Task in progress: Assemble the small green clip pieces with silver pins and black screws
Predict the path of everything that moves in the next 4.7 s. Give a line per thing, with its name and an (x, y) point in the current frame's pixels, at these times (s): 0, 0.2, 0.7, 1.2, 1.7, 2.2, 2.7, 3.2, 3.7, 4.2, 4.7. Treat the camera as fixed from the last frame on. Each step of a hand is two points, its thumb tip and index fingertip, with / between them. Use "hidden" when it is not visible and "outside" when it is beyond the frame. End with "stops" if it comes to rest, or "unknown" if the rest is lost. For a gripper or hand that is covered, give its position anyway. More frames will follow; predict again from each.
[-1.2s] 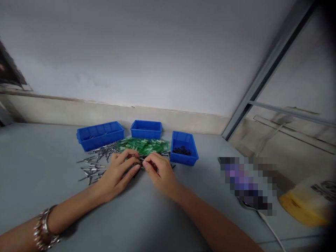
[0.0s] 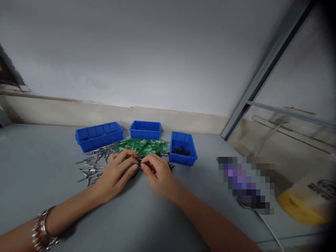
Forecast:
right hand: (143, 165)/(140, 168) (145, 163)/(144, 160) (208, 146)/(215, 142) (211, 149)/(217, 147) (209, 151)/(215, 149) (209, 151)/(214, 150) (209, 152)/(214, 151) (209, 152)/(214, 151) (174, 147)/(173, 145) (143, 166)/(146, 176) (144, 167)/(146, 175)

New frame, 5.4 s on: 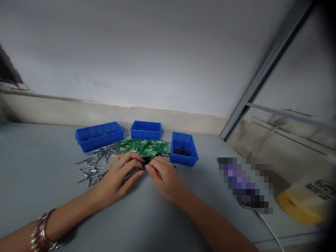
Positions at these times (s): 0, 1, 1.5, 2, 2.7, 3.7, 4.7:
right hand: (147, 166)/(150, 176) (147, 167)/(147, 172) (148, 169)/(146, 172) (145, 170)/(146, 170) (148, 170)/(147, 173) stops

